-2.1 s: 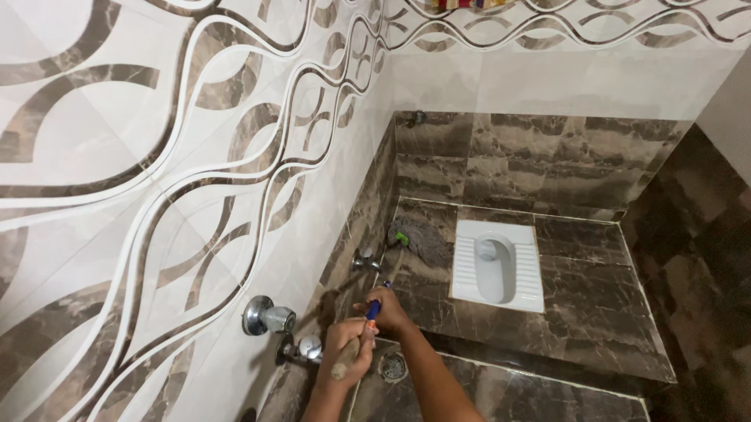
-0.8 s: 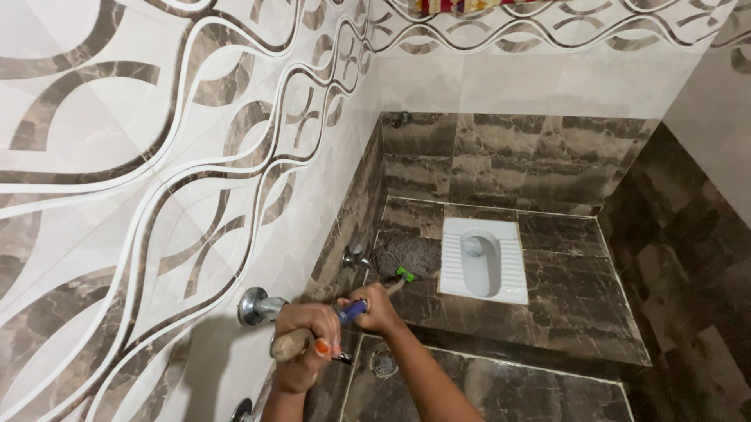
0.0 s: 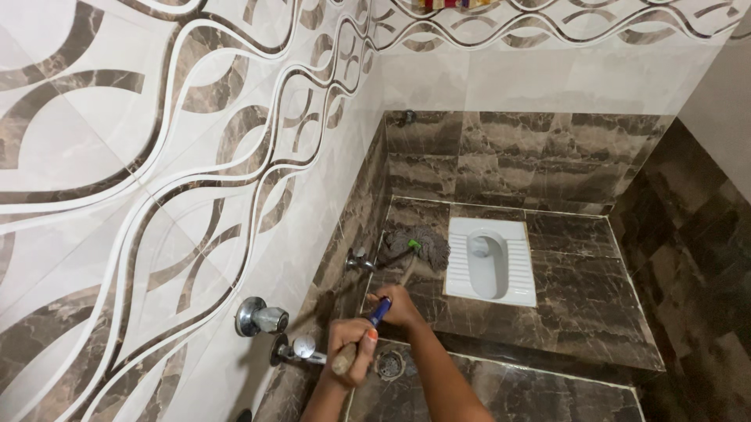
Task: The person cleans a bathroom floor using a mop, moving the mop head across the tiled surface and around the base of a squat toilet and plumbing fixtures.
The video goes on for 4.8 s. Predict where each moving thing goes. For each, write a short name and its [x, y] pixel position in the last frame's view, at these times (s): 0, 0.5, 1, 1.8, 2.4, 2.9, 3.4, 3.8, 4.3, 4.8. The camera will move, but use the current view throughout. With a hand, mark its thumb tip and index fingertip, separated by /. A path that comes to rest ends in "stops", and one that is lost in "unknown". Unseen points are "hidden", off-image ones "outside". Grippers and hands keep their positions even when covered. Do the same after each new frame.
string mop with blue and wooden handle: [383, 308] [370, 315] [373, 329] [394, 303] [386, 317] [379, 333] [399, 318] [399, 326] [383, 350] [362, 362]
left hand: [375, 332]/[362, 354] [343, 317]/[338, 350] [344, 342]/[342, 374] [387, 315]/[374, 341] [368, 318]/[361, 349] [351, 337]/[342, 375] [395, 341]/[377, 359] [391, 347]/[374, 368] [365, 375]/[353, 399] [350, 417]/[341, 416]
right hand: [370, 303]/[387, 305] [355, 302]/[369, 311] [357, 315]/[376, 324] [378, 294]/[397, 301] [372, 308]/[386, 310] [365, 314]/[382, 327] [384, 305]/[404, 315] [383, 315]/[401, 321] [363, 336]/[386, 343] [347, 336]/[372, 349]

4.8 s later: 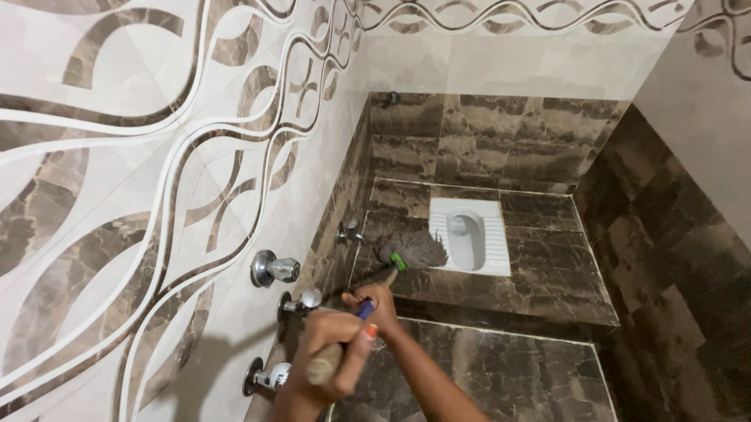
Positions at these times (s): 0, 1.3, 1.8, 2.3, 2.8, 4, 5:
string mop with blue and wooden handle: [366, 308] [334, 332] [330, 342] [366, 319] [381, 283] [357, 308] [439, 321]
left hand: [369, 333]/[358, 337] [306, 348]/[298, 397] [279, 362]/[290, 387] [357, 343]/[338, 368] [380, 287]/[364, 315] [294, 298]/[293, 328] [395, 302]/[391, 330]
right hand: [346, 296]/[370, 306] [329, 332]/[338, 323] [329, 341]/[338, 336] [355, 313]/[370, 315] [366, 282]/[379, 283] [355, 297]/[371, 309] [440, 308]/[448, 321]

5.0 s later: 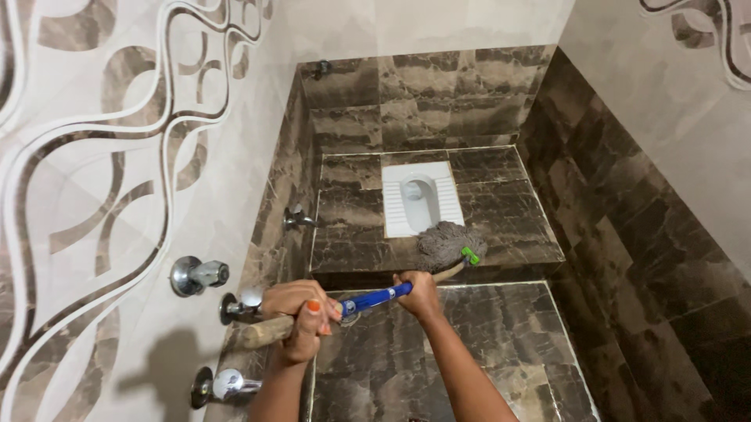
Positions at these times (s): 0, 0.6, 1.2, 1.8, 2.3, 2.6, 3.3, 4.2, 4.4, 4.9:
string mop with blue and wooden handle: [385, 294] [439, 287] [446, 275] [446, 291] [479, 264] [482, 249] [465, 230] [461, 222] [466, 217] [469, 188]
left hand: [314, 298]/[322, 324] [415, 314]/[413, 323] [425, 295]/[422, 304] [433, 298]/[425, 318] [494, 289]/[472, 297] [499, 272]/[483, 278] [469, 223]/[461, 241] [470, 220]/[452, 233] [477, 217]/[458, 227] [477, 179]/[461, 196]
right hand: [393, 276]/[403, 287] [433, 267]/[445, 276] [431, 265]/[445, 268] [425, 267]/[442, 285] [455, 250]/[472, 263] [457, 238]/[475, 250] [439, 226]/[457, 239] [437, 220]/[457, 234] [442, 217]/[464, 226] [447, 192]/[464, 201]

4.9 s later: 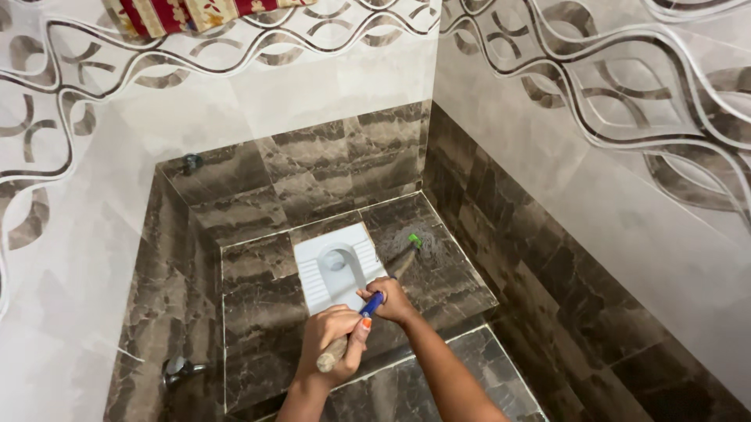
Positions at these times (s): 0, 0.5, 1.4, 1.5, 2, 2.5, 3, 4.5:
string mop with blue and wooden handle: [374, 301] [378, 293] [360, 297] [364, 290] [385, 257] [387, 243] [395, 241] [378, 242]
left hand: [370, 321]/[358, 342] [375, 318]/[368, 329] [339, 299]/[341, 319] [346, 290]/[347, 309] [391, 262]/[380, 279] [394, 242]/[386, 252] [401, 255]/[400, 258] [358, 237]/[365, 248]
right hand: [357, 294]/[379, 299] [365, 285]/[381, 291] [341, 287]/[364, 300] [347, 280]/[365, 293] [366, 255]/[383, 265] [367, 244]/[385, 253] [378, 240]/[390, 246] [367, 243]/[381, 250]

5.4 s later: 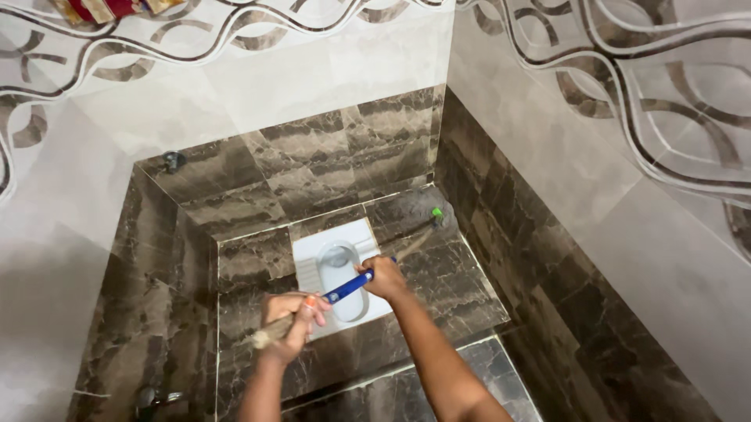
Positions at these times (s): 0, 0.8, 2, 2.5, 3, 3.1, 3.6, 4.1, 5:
string mop with blue and wooden handle: [358, 281] [348, 287] [362, 270] [334, 283] [348, 296] [352, 292] [366, 274] [385, 272] [329, 295]
left hand: [312, 299]/[322, 315] [277, 300]/[296, 316] [322, 282]/[331, 300] [252, 278]/[268, 301] [273, 305]/[289, 321] [276, 302]/[288, 327] [320, 292]/[331, 300] [362, 312]/[364, 319] [227, 293]/[238, 327]
right hand: [355, 268]/[366, 275] [349, 269]/[363, 281] [359, 258]/[371, 268] [339, 269]/[350, 280] [349, 278]/[363, 289] [351, 276]/[369, 286] [363, 265]/[374, 271] [374, 263]/[389, 268] [333, 279]/[348, 295]

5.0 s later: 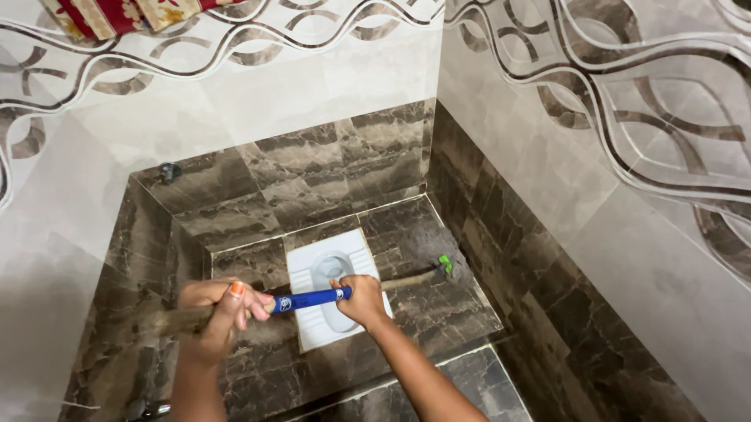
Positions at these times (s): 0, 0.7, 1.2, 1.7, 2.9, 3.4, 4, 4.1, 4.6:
string mop with blue and wooden handle: [329, 295] [366, 272] [372, 262] [354, 265] [325, 341] [362, 330] [380, 306] [374, 310] [337, 337]
left hand: [234, 288]/[243, 322] [321, 288]/[329, 303] [350, 286]/[353, 290] [319, 274]/[324, 290] [229, 351]/[244, 363] [322, 368]/[312, 392] [368, 341]/[351, 358] [355, 340]/[341, 357] [300, 352]/[298, 382]
right hand: [332, 282]/[346, 297] [361, 265]/[377, 273] [365, 256]/[379, 261] [352, 255]/[365, 265] [332, 317]/[345, 327] [359, 310]/[377, 319] [370, 291]/[384, 298] [365, 294]/[383, 302] [331, 318]/[350, 328]

